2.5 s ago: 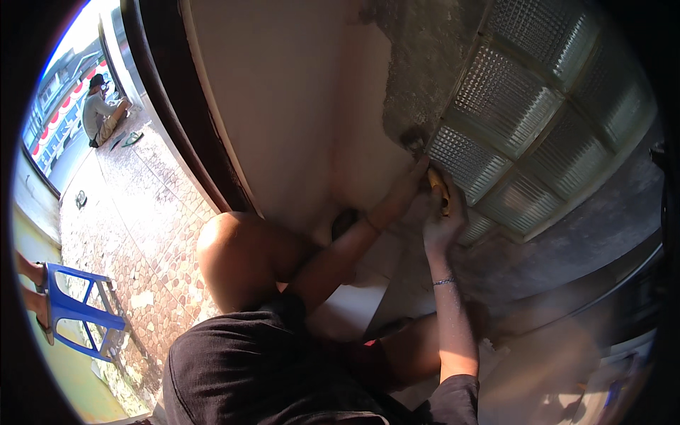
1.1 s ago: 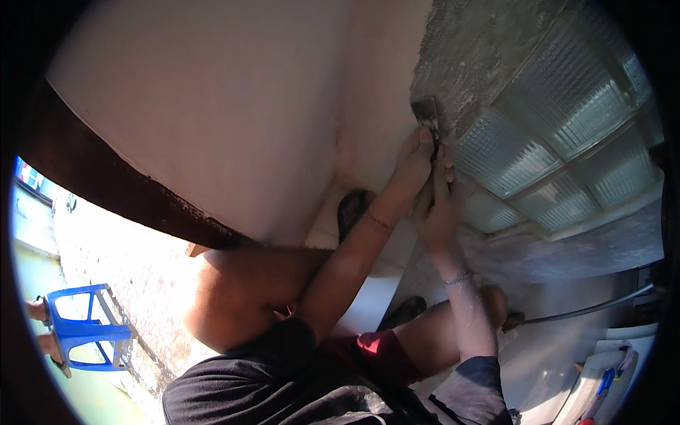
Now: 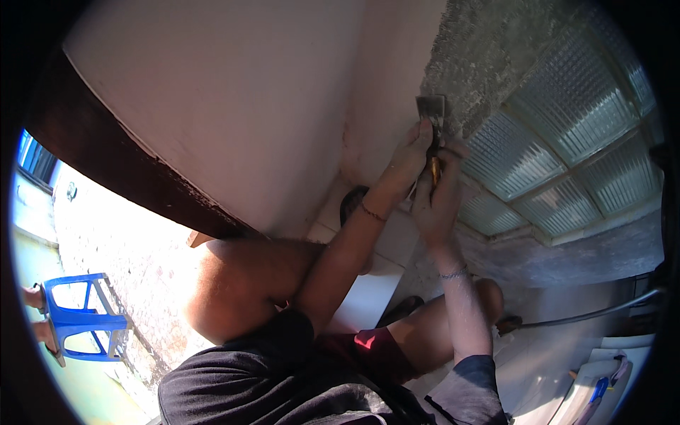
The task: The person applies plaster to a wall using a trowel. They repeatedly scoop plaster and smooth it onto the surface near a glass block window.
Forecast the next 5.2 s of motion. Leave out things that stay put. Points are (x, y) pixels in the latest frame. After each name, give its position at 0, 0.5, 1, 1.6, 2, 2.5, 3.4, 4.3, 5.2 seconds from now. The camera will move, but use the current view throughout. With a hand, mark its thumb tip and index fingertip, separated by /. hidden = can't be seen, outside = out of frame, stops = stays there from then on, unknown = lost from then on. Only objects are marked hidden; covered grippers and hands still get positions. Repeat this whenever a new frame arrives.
metal putty knife with yellow and black handle: (435, 141) (432, 141) (432, 139) (435, 140) (433, 138) (433, 138) (432, 131) stops
left hand: (423, 118)/(440, 134) (424, 117)/(435, 135) (426, 114)/(441, 134) (426, 113)/(439, 132) (424, 112)/(443, 136) (427, 110)/(440, 131) (421, 103)/(437, 126) (423, 101)/(441, 125) (424, 94)/(438, 119)
right hand: (429, 168)/(434, 152) (414, 170)/(429, 144) (413, 171)/(429, 140) (414, 171)/(430, 141) (411, 171)/(432, 137) (409, 171)/(431, 137) (411, 165)/(429, 134) (409, 164)/(431, 135) (408, 158)/(430, 135)

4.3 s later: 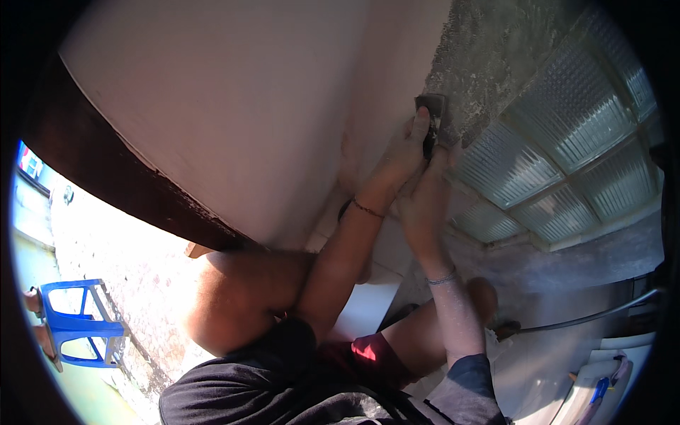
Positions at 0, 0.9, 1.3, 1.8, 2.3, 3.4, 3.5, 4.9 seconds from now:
left hand: (422, 110)/(439, 134) (424, 104)/(436, 128) (426, 107)/(438, 128) (421, 125)/(436, 146) (419, 113)/(434, 144) (426, 117)/(438, 147) (428, 117)/(439, 147) (425, 112)/(438, 144)
right hand: (408, 175)/(430, 145) (407, 168)/(429, 145) (414, 159)/(425, 143) (424, 165)/(426, 146) (415, 165)/(426, 141) (423, 166)/(425, 149) stops

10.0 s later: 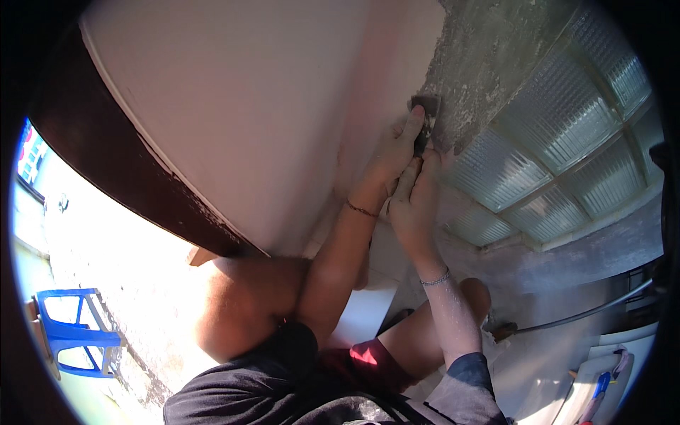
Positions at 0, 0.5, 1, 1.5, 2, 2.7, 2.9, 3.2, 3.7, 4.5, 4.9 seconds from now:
metal putty knife with yellow and black handle: (422, 139) (425, 137) (424, 139) (423, 134) (419, 142) (424, 144) (428, 137) (427, 135) (427, 134) (432, 127) (434, 127)
left hand: (418, 111)/(430, 142) (422, 107)/(432, 137) (422, 109)/(430, 140) (421, 103)/(426, 131) (418, 112)/(426, 141) (414, 120)/(434, 149) (418, 121)/(440, 148) (422, 117)/(435, 144) (425, 110)/(439, 142) (424, 105)/(441, 141) (427, 102)/(444, 137)
right hand: (409, 166)/(416, 144) (411, 164)/(416, 145) (415, 162)/(416, 145) (414, 159)/(414, 142) (411, 166)/(415, 146) (416, 167)/(417, 150) (419, 162)/(424, 143) (417, 159)/(422, 140) (420, 152)/(427, 131) (424, 152)/(430, 130) (425, 150)/(431, 128)

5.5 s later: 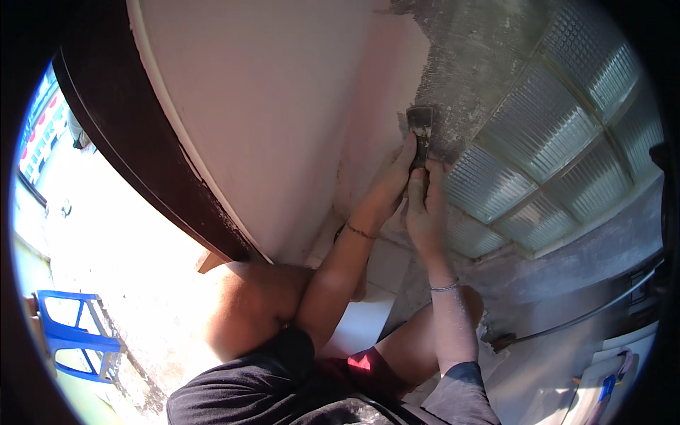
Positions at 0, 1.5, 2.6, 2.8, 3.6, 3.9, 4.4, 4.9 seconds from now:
metal putty knife with yellow and black handle: (420, 152) (568, 234) (394, 159) (399, 159) (397, 156) (398, 156) (400, 155) (403, 161)
left hand: (408, 133)/(427, 154) (571, 222)/(577, 202) (388, 141)/(393, 136) (391, 138)/(395, 148) (392, 134)/(396, 161) (393, 132)/(393, 160) (399, 128)/(397, 158) (397, 137)/(396, 154)
right hand: (415, 175)/(419, 160) (559, 241)/(557, 235) (389, 176)/(386, 166) (380, 173)/(385, 159) (372, 172)/(384, 160) (374, 171)/(387, 157) (376, 171)/(388, 157) (384, 178)/(385, 167)

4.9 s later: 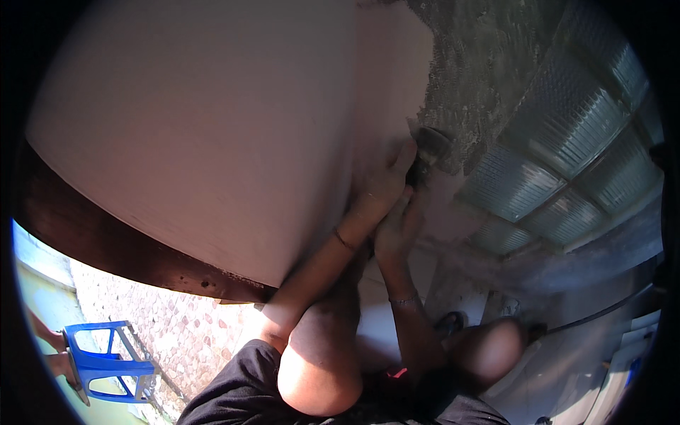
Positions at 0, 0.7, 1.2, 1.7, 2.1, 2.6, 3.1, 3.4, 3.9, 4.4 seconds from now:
metal putty knife with yellow and black handle: (421, 168) (414, 162) (415, 161) (420, 155) (412, 164) (413, 162) (419, 156) (423, 150) (427, 150) (431, 151)
left hand: (410, 142)/(412, 159) (410, 145)/(421, 162) (414, 135)/(423, 156) (419, 125)/(427, 149) (416, 128)/(422, 152) (415, 125)/(422, 151) (422, 117)/(422, 143) (426, 115)/(425, 138) (435, 118)/(430, 138) (433, 118)/(429, 132)
right hand: (401, 190)/(402, 176) (406, 174)/(405, 161) (405, 172)/(411, 155) (409, 165)/(411, 149) (405, 171)/(411, 150) (401, 167)/(408, 153) (405, 162)/(416, 143) (406, 161)/(416, 141) (413, 161)/(422, 138) (416, 159)/(424, 140)

